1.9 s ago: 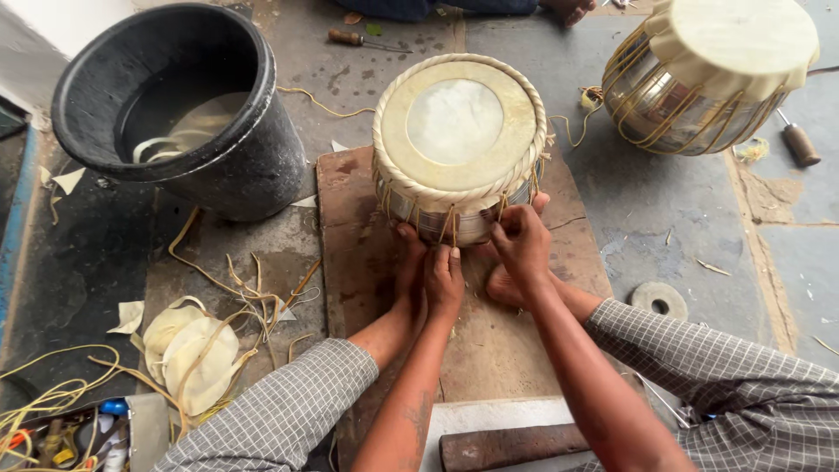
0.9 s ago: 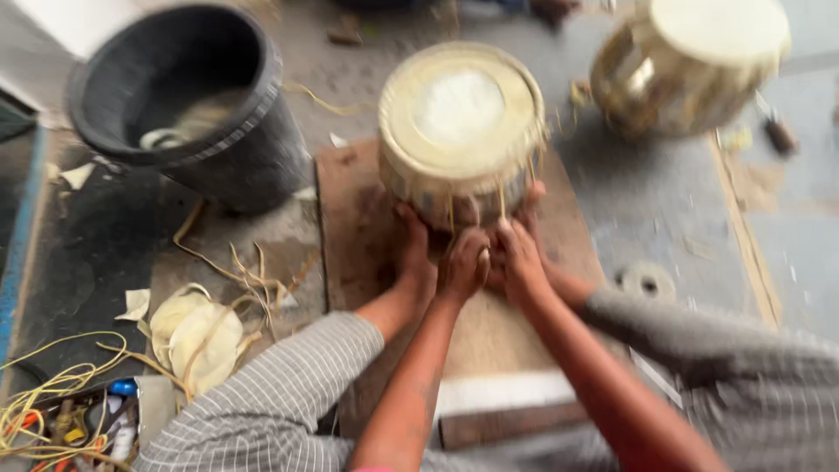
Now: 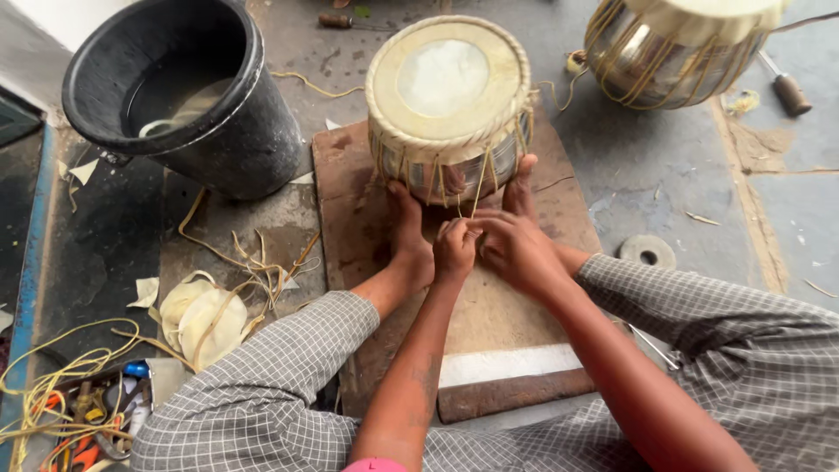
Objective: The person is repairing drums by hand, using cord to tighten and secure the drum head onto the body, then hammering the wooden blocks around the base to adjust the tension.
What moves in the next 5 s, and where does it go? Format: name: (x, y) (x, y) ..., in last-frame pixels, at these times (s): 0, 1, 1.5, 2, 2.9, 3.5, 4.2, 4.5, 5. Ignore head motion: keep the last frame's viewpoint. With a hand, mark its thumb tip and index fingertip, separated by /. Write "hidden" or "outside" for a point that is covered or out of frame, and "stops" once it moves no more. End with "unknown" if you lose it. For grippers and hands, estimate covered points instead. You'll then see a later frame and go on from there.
dark wooden beater stick: (531, 391) (531, 391) (532, 384) (615, 325) (499, 144) (537, 320) (539, 384) stops
yellow drum lacing cord: (472, 207) (461, 188) (452, 172) (457, 191) (460, 207) (453, 202) (455, 193) (458, 193) (465, 207)
left hand: (478, 219)/(472, 223) (461, 210)/(456, 209) (436, 182)/(440, 203) (451, 209)/(457, 228) (456, 224)/(446, 217) (452, 217)/(455, 225) (464, 215)/(460, 221) (463, 213)/(460, 220) (474, 227)/(470, 222)
right hand: (491, 247)/(483, 215) (472, 182)/(482, 174) (538, 376)/(515, 356) (606, 351)/(580, 305) (525, 203)/(518, 155) (548, 333)/(521, 287) (492, 181)/(501, 174) (494, 194)/(498, 189) (491, 209)/(485, 225)

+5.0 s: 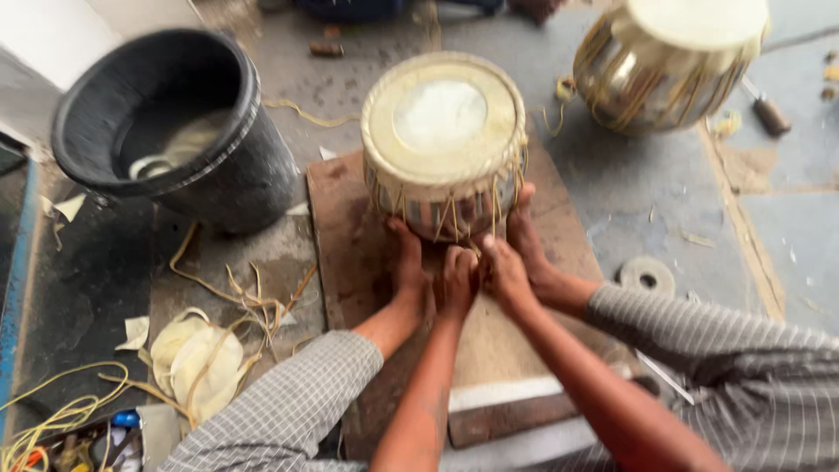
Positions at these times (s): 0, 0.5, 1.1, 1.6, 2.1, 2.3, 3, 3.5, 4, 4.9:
metal tabla drum with braided rim: (444, 142) (435, 144) (441, 130) (441, 137) (440, 127) (451, 133) (440, 136) (459, 132) (446, 130) (443, 132)
dark wooden beater stick: (544, 412) (544, 412) (548, 398) (608, 329) (611, 154) (470, 268) (553, 156) (540, 363) (532, 407) (532, 407)
yellow drum lacing cord: (461, 229) (455, 227) (454, 195) (443, 220) (444, 216) (453, 226) (451, 224) (452, 220) (446, 219) (444, 216)
left hand: (471, 249)/(467, 244) (455, 255)/(454, 253) (453, 207)/(455, 231) (442, 238)/(449, 267) (443, 227)/(438, 226) (451, 233)/(450, 242) (456, 240)/(453, 264) (449, 240)/(454, 250) (449, 240)/(447, 241) (446, 234)/(444, 240)
right hand: (489, 232)/(483, 249) (479, 213)/(486, 197) (559, 410)/(525, 373) (624, 380)/(591, 325) (515, 192)/(471, 187) (488, 275)/(458, 244) (512, 215)/(510, 176) (554, 382)/(526, 333) (481, 227)/(486, 217) (489, 214)/(486, 226)

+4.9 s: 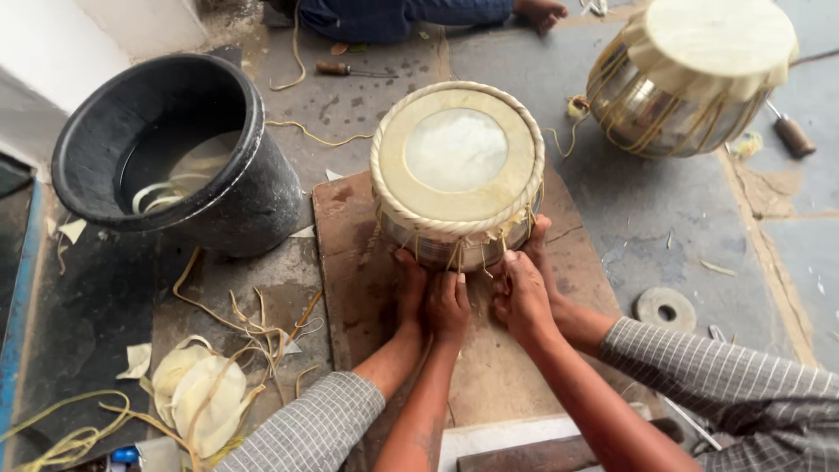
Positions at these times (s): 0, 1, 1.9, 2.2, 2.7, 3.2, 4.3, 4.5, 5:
metal tabla drum with braided rim: (458, 170) (453, 181) (470, 179) (470, 187) (469, 186) (458, 172) (456, 163) (458, 179) (454, 184)
dark wooden beater stick: (551, 455) (551, 455) (628, 441) (609, 340) (482, 317) (556, 451) stops
yellow drum lacing cord: (459, 257) (470, 268) (461, 255) (468, 279) (459, 270) (451, 264) (451, 249) (487, 271) (476, 267)
left hand: (460, 275)/(458, 280) (468, 300)/(470, 298) (445, 265)/(469, 283) (417, 278)/(473, 299) (455, 289)/(461, 297) (453, 285)/(452, 290) (461, 278)/(456, 281) (468, 286)/(463, 284) (475, 296)/(472, 294)
right hand: (507, 257)/(503, 271) (494, 263)/(498, 250) outside/(594, 443) (611, 391)/(599, 307) (493, 337)/(473, 284) (556, 423)/(536, 406) (493, 272)/(487, 286) (492, 292)/(486, 305) (486, 276)/(494, 274)

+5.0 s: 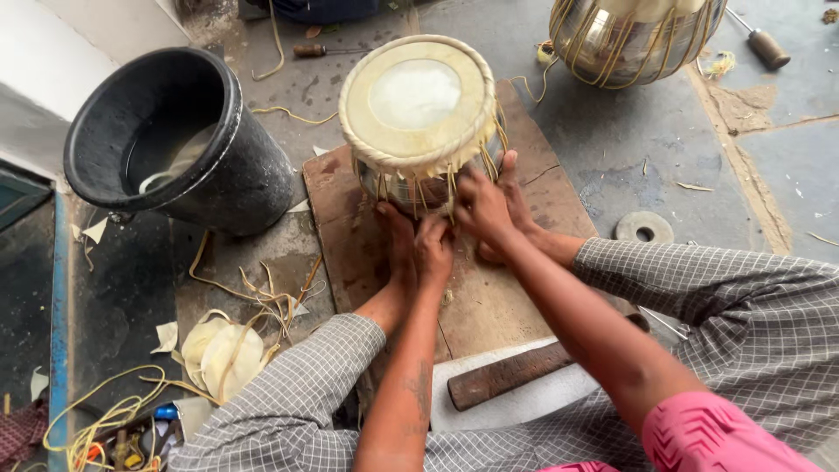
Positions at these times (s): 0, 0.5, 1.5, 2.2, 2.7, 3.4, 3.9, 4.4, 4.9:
metal tabla drum with braided rim: (419, 121) (436, 96) (421, 115) (432, 105) (420, 111) (404, 114) (413, 107) (404, 115) (422, 107)
dark wooden beater stick: (545, 361) (545, 361) (549, 357) (497, 137) (557, 349) (536, 348) stops
yellow drum lacing cord: (451, 197) (444, 187) (433, 195) (443, 195) (429, 198) (424, 191) (432, 189) (452, 201) (467, 200)
left hand: (454, 224)/(452, 224) (431, 120)/(446, 133) (439, 212)/(449, 229) (448, 215)/(452, 237) (433, 217)/(438, 226) (436, 213)/(437, 219) (443, 207)/(441, 213) (454, 230)/(454, 222) (459, 185)/(461, 188)
right hand: (461, 203)/(468, 200) (453, 237)/(449, 200) (541, 347)/(515, 325) (528, 185)/(530, 146) (557, 360)/(520, 331) (458, 183)/(469, 176) (467, 197)/(463, 215) (459, 213)/(455, 205) (470, 240)/(474, 237)

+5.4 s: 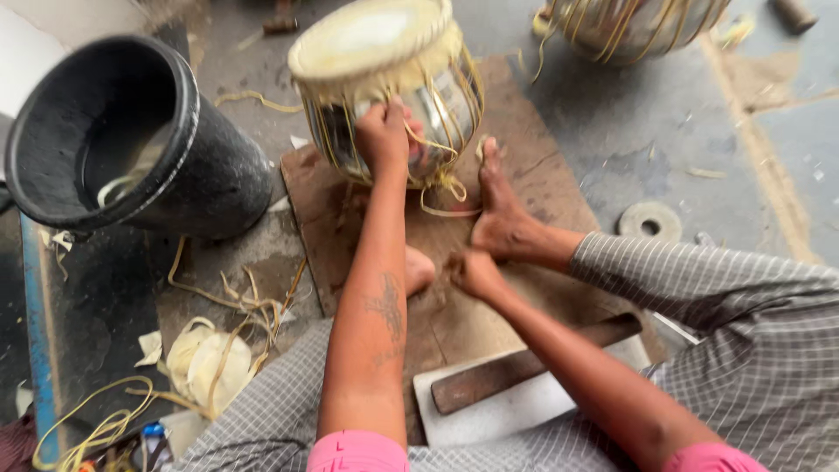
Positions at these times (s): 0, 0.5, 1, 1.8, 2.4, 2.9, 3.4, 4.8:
metal tabla drum with braided rim: (388, 87) (394, 75) (377, 106) (382, 105) (391, 108) (392, 91) (387, 101) (377, 116)
dark wooden beater stick: (535, 363) (535, 363) (535, 363) (535, 363) (544, 295) (363, 208) (535, 373) (485, 317)
yellow drum lacing cord: (433, 151) (442, 154) (443, 253) (430, 188) (443, 191) (443, 197) (443, 202) (465, 252)
left hand: (396, 96)/(408, 114) (400, 80)/(412, 99) (395, 183)/(409, 191) (410, 193)/(413, 194) (418, 198)/(424, 204) (412, 209)/(395, 198) (415, 207)/(420, 214) (428, 215)/(420, 216)
right hand: (454, 271)/(446, 265) (430, 210)/(433, 214) (471, 290)/(465, 288) (495, 273)/(471, 241) (558, 336)/(520, 253) (380, 236)/(357, 165) (538, 389)/(506, 353) (506, 280)/(493, 267)

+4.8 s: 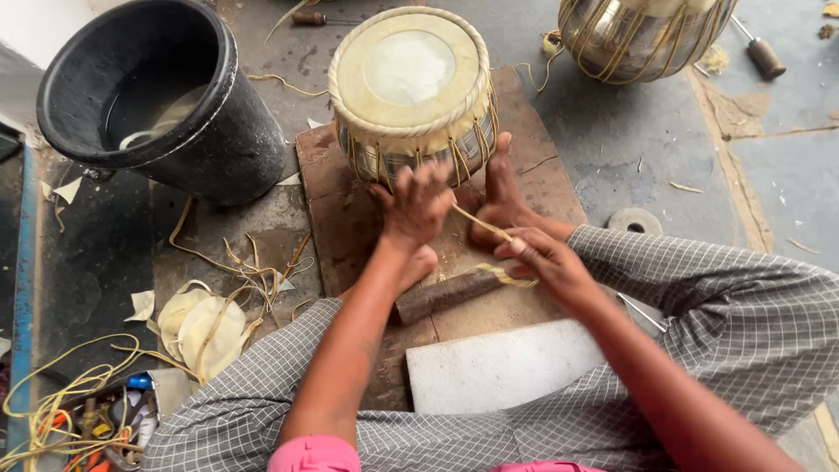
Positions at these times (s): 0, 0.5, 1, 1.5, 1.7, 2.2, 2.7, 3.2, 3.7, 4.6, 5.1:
metal tabla drum with braided rim: (412, 94) (421, 82) (420, 72) (437, 88) (437, 89) (428, 97) (419, 98) (417, 93) (425, 96) stops
dark wooden beater stick: (492, 279) (501, 292) (687, 177) (667, 182) stops
yellow drum lacing cord: (477, 222) (445, 210) (452, 192) (496, 195) (493, 175) (505, 140) (490, 143) (486, 149) (497, 152) (495, 222) (537, 173)
left hand: (446, 188)/(438, 189) (439, 139)/(436, 136) (443, 151)/(436, 158) (486, 163)/(473, 169) (490, 158)/(479, 166) (490, 159)/(476, 159) (489, 155)/(472, 158) (489, 154)/(472, 156) (490, 160)/(473, 163) (479, 176)/(487, 175) (484, 166)/(484, 168)
right hand: (514, 244)/(502, 236) (508, 288)/(500, 275) (695, 204)/(700, 173) (581, 205)/(578, 197) (506, 186)/(492, 192) (523, 149)/(514, 148) (498, 156)/(498, 142) (486, 162)/(493, 153) (492, 189)/(498, 185) (497, 272)/(495, 276) (571, 142)/(565, 142)

